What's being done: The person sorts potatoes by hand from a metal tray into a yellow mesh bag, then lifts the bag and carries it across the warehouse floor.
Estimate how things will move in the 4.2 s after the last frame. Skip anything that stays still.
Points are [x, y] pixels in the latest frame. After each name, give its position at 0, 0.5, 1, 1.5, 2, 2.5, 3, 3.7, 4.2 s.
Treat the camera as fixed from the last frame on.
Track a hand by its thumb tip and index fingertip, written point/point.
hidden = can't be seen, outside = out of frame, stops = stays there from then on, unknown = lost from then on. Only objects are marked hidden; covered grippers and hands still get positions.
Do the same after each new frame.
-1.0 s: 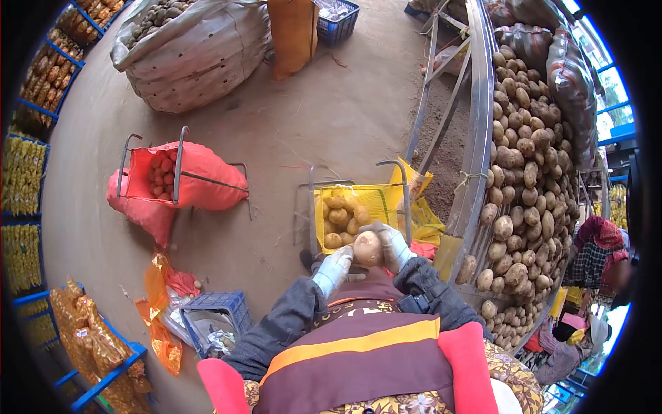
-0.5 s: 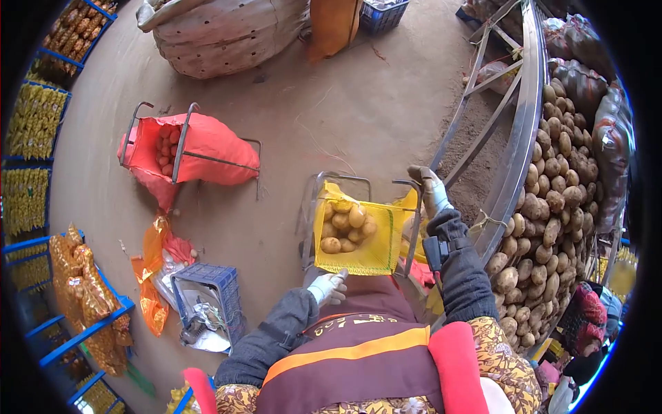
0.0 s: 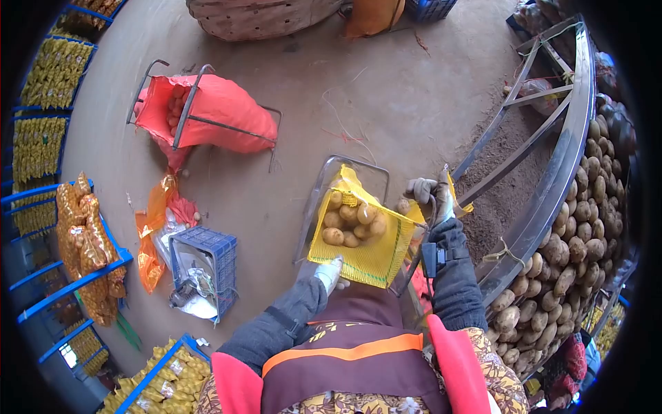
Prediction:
yellow mesh bag of potatoes: [359, 230] [335, 229] [317, 241] [317, 238] [314, 236] [315, 237] [302, 252] [268, 293] [264, 291]
metal bag-holder stand: [367, 215] [384, 226] [316, 220] [317, 209] stops
left hand: [341, 255]/[345, 261] [326, 252]/[332, 266] [310, 266]/[314, 281] [323, 270]/[324, 287] [330, 288]/[330, 295] [328, 285]/[328, 290] [306, 294]/[308, 306] [267, 329]/[270, 337] [273, 327]/[275, 327]
right hand: [449, 171]/[428, 202] [453, 181]/[460, 201] [286, 178]/[298, 168] [289, 168]/[299, 158] [336, 230]/[351, 184] [329, 203]/[336, 194] [322, 208]/[331, 211] [301, 261]/[309, 260] [280, 266]/[286, 262]

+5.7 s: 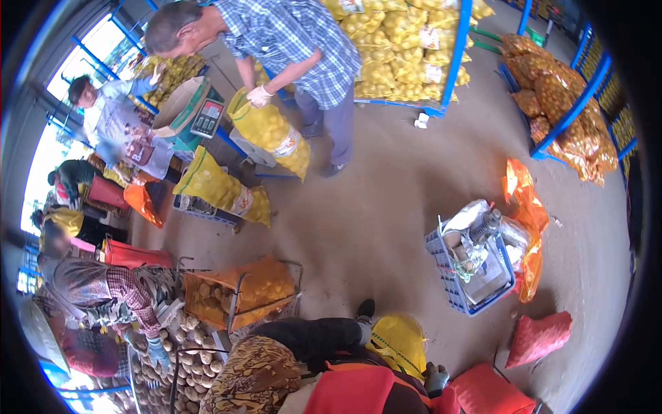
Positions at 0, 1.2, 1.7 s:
yellow mesh bag of potatoes: [398, 345] [351, 240] [276, 202]
left hand: [369, 342]/[370, 339] [326, 262]/[329, 266] [259, 236]/[264, 238]
right hand: [429, 363]/[430, 367] [392, 240]/[401, 243] [301, 188]/[312, 190]

